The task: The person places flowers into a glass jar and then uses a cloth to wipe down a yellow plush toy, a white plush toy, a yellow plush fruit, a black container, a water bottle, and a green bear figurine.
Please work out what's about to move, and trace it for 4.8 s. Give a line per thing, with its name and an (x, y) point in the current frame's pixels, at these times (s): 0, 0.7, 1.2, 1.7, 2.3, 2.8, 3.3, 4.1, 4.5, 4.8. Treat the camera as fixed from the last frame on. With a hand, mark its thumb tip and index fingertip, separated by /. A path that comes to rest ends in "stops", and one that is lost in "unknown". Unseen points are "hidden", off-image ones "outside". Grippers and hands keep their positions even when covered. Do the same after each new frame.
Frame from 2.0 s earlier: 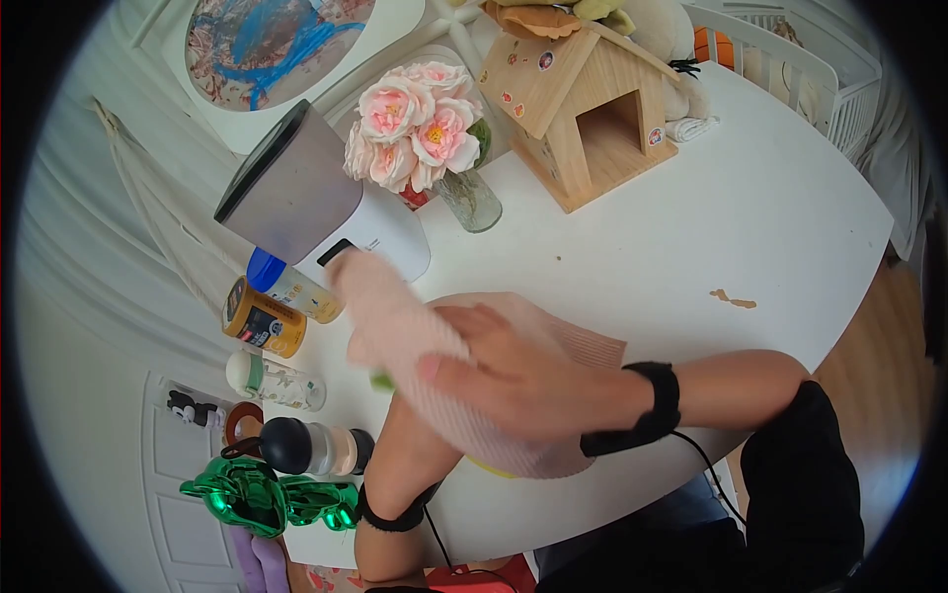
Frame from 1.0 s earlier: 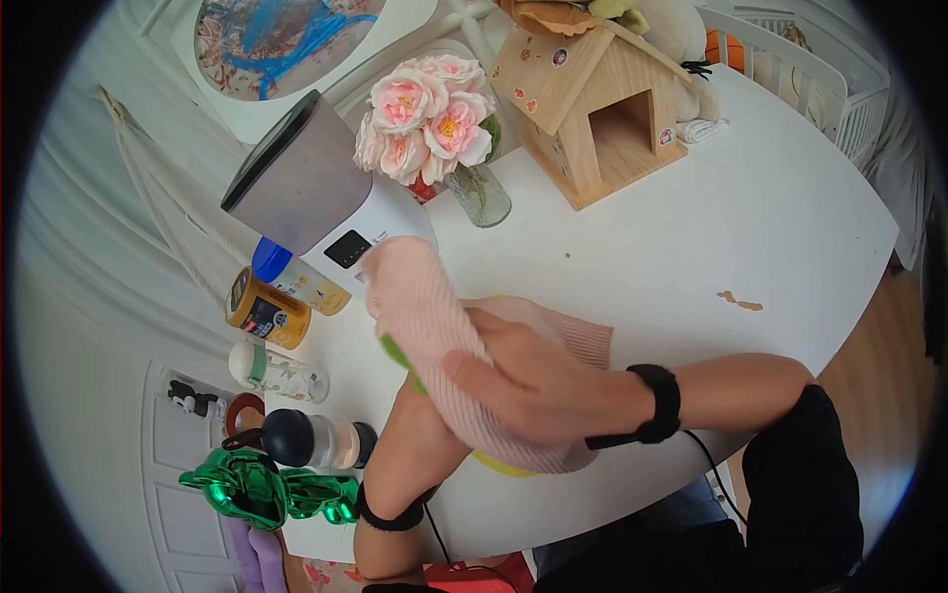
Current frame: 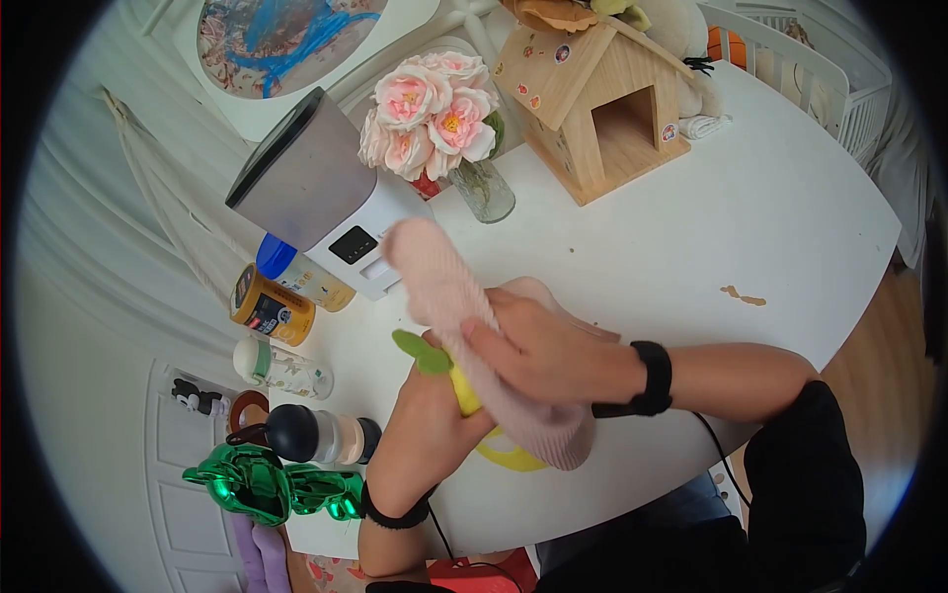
pink ribbed cloth: (489, 356) (463, 369) (544, 349) (491, 356) (471, 363) (537, 379) (516, 372) (543, 364) (443, 359) (476, 310)
yellow plush pear: (486, 415) (504, 305) (500, 393) (479, 419) (481, 409) (483, 400) (464, 402) (453, 389) (439, 365) (428, 347)
left hand: (503, 402)/(487, 357) (503, 415)/(492, 363) (515, 402)/(483, 343) (492, 422)/(473, 381) (478, 425)/(451, 386) (497, 435)/(457, 371) (486, 435)/(450, 386) (439, 393)/(401, 405) (413, 376)/(389, 379) (419, 342)/(389, 306)
right hand: (473, 332)/(460, 323) (455, 373)/(423, 353) (503, 289)/(505, 310) (469, 355)/(439, 331) (454, 405)/(427, 375) (492, 345)/(495, 347) (486, 355)/(473, 341) (515, 348)/(515, 342) (463, 452)/(420, 401) (485, 323)/(490, 315)

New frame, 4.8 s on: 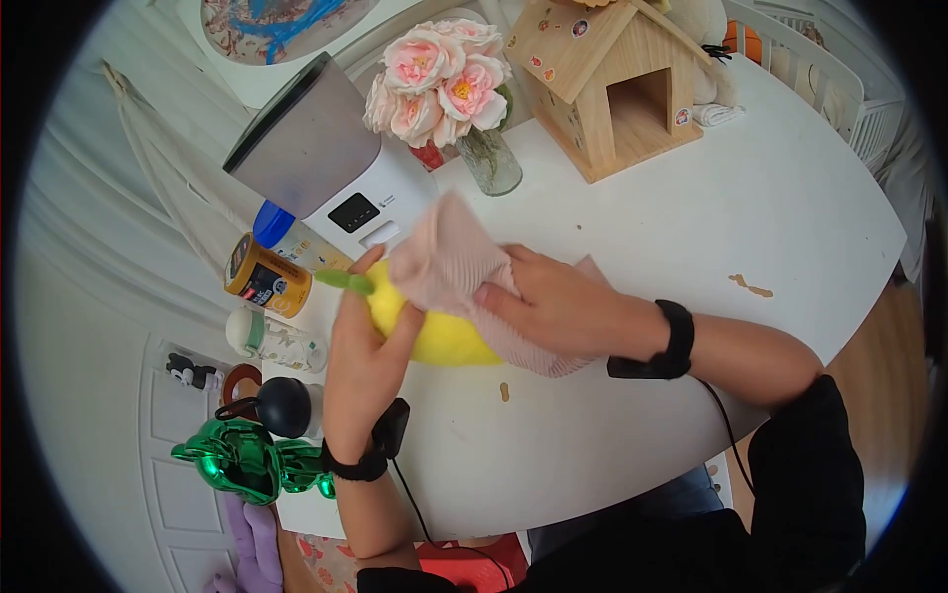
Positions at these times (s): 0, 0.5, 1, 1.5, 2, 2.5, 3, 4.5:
pink ribbed cloth: (481, 282) (432, 301) (516, 288) (511, 281) (431, 332) (506, 240) (428, 322) (429, 326)
yellow plush pear: (430, 319) (419, 365) (453, 325) (450, 322) (455, 374) (458, 320) (508, 396) hidden
left hand: (420, 314)/(390, 275) (458, 360)/(423, 295) (461, 323)/(415, 293) (447, 311)/(417, 298) (456, 359)/(426, 315) (444, 299)/(407, 277) (445, 373)/(437, 330) (466, 377)/(432, 316)
right hand: (490, 295)/(495, 287) (456, 346)/(431, 315) (496, 285)/(492, 291) (520, 281)/(497, 268) (469, 351)/(411, 299) (495, 257)/(479, 253) (475, 344)/(420, 294) (472, 365)/(401, 340)

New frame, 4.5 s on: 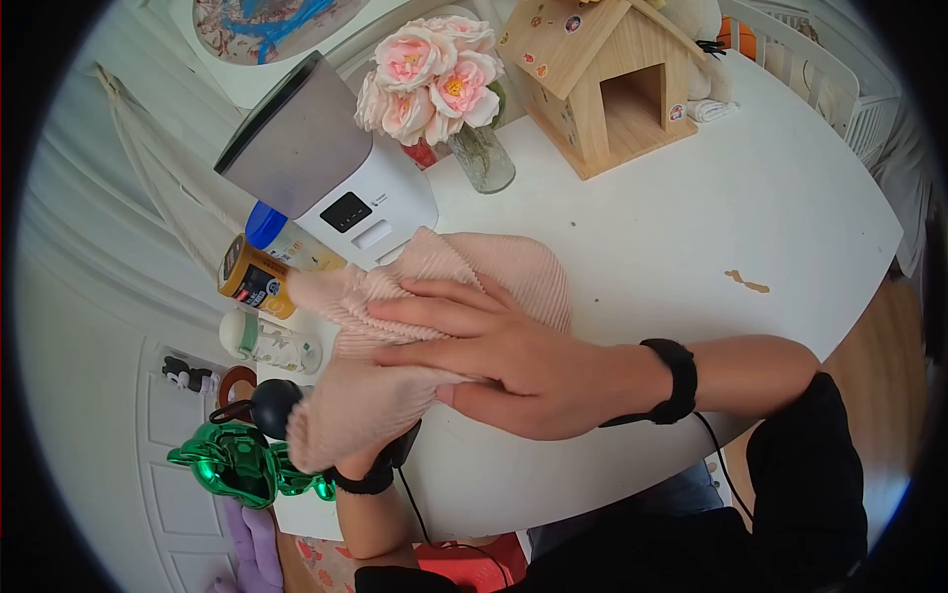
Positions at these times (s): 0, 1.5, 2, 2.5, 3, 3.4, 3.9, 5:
pink ribbed cloth: (422, 326) (421, 315) (483, 258) (520, 245) (429, 319) (518, 232) (418, 295) (526, 174)
yellow plush pear: hidden hidden (459, 321) (466, 314) (461, 315) (457, 316) (483, 389) (457, 297)
left hand: (461, 377)/(426, 316) (442, 332)/(411, 300) (452, 326)/(422, 301) (462, 330)/(426, 301) (464, 340)/(431, 314) (441, 302)/(424, 318) (474, 347)/(443, 306) (362, 285)/(383, 258)
right hand: (466, 365)/(394, 340) (471, 328)/(424, 310) (492, 264)/(472, 260) (519, 239)/(516, 254) (457, 338)/(413, 302) (511, 241)/(492, 245) (469, 306)/(429, 295) (530, 180)/(501, 199)

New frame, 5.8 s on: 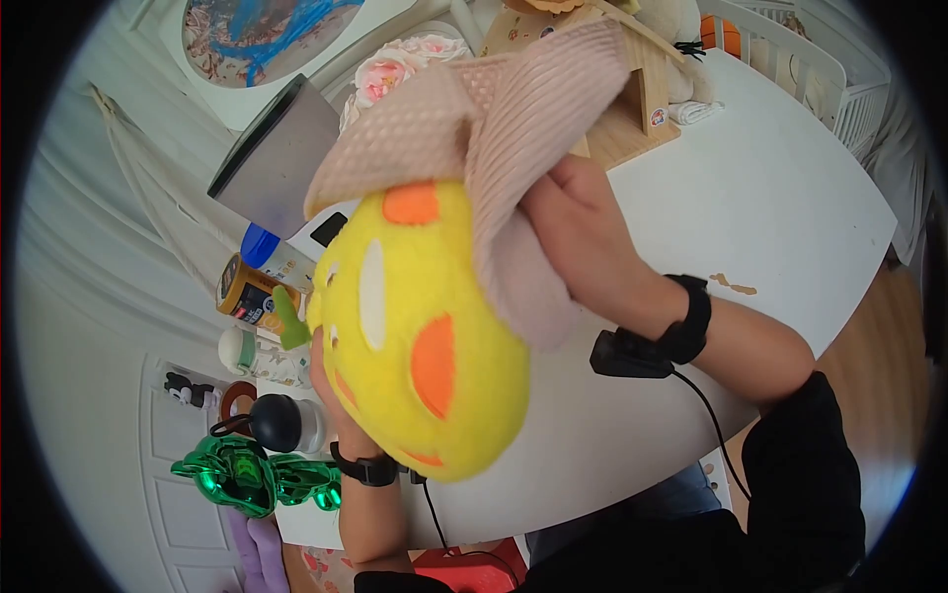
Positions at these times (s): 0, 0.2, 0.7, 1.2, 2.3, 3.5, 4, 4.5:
pink ribbed cloth: (489, 148) (499, 164) (462, 339) (545, 229) (448, 288) (458, 348) (487, 339) (451, 334)
yellow plush pear: (419, 326) (424, 323) (331, 296) (421, 330) (350, 333) (371, 297) (427, 340) (375, 276)
left hand: (330, 322)/(364, 286) (327, 329)/(352, 294) (295, 331)/(271, 310) (318, 350)/(292, 306) (301, 328)/(293, 299) (414, 312)/(383, 267) (426, 325)/(410, 260) (437, 327)/(401, 282)
right hand: (507, 168)/(468, 174) (496, 180)/(456, 180) (429, 389)/(409, 298) (497, 225)/(465, 215) (433, 298)/(403, 291) (440, 318)/(413, 311) (468, 293)/(450, 300) (444, 316)/(430, 326)

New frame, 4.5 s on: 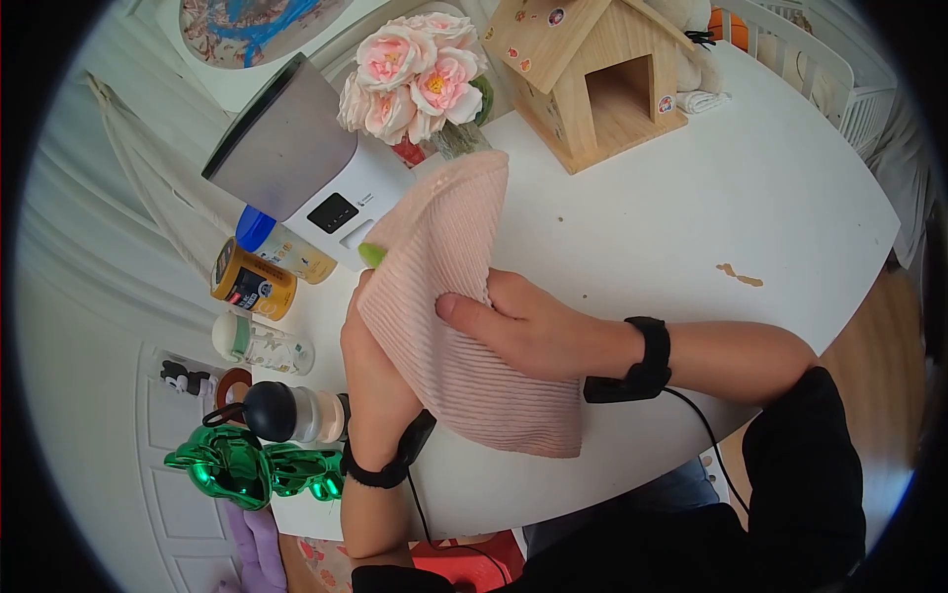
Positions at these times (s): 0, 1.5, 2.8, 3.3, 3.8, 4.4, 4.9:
pink ribbed cloth: (452, 319) (522, 332) stops
yellow plush pear: (375, 256) (386, 347) (653, 110) (653, 105) (636, 123) stops
bottle with black domed lid: (296, 414) (296, 414) (296, 414) (296, 414) (296, 414) (296, 414) (280, 450)
left hand: (440, 311)/(401, 264) (230, 349)/(282, 283) (650, 136)/(617, 87) (640, 149)/(601, 96) (311, 522)/(305, 523) (235, 481)/(180, 466) (217, 411)/(223, 404)
right hand: (447, 299)/(432, 310) (485, 310)/(416, 228) (704, 126)/(688, 79) (710, 143)/(700, 91) (694, 438)/(672, 409) (682, 425)/(671, 399) (686, 425)/(678, 398)

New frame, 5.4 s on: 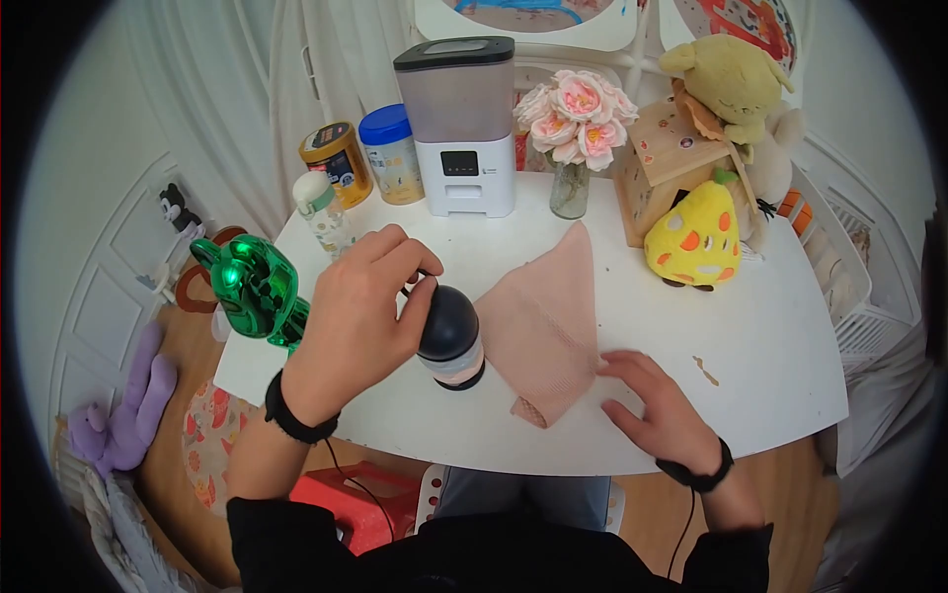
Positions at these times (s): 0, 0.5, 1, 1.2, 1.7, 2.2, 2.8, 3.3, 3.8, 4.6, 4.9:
pink ribbed cloth: (542, 326) (551, 302) (641, 216) (661, 238) (532, 283) (542, 278) (564, 275) (526, 292) (536, 301) stops
bottle with black domed lid: (450, 337) (461, 337) (522, 294) (521, 296) (517, 280) (513, 263) (516, 265) (496, 248) (514, 278) (540, 285) (563, 261)
left hand: (423, 292)/(424, 277) (476, 336)/(475, 292) (548, 275)/(545, 237) (546, 275)/(546, 239) (541, 280)/(542, 232) (522, 278)/(512, 235) (542, 316)/(555, 273) (526, 285)/(508, 266) (462, 318)/(494, 281) (538, 306)/(541, 246) (521, 305)/(536, 274)
right hand: (609, 407)/(606, 373) (548, 325)/(549, 323) (713, 180)/(687, 161) (720, 179)/(697, 161) (515, 305)/(526, 218) (519, 298)/(529, 220) (521, 310)/(517, 264) (523, 318)/(517, 240) (536, 308)/(527, 242) (514, 287)/(534, 242) (523, 283)/(530, 238)

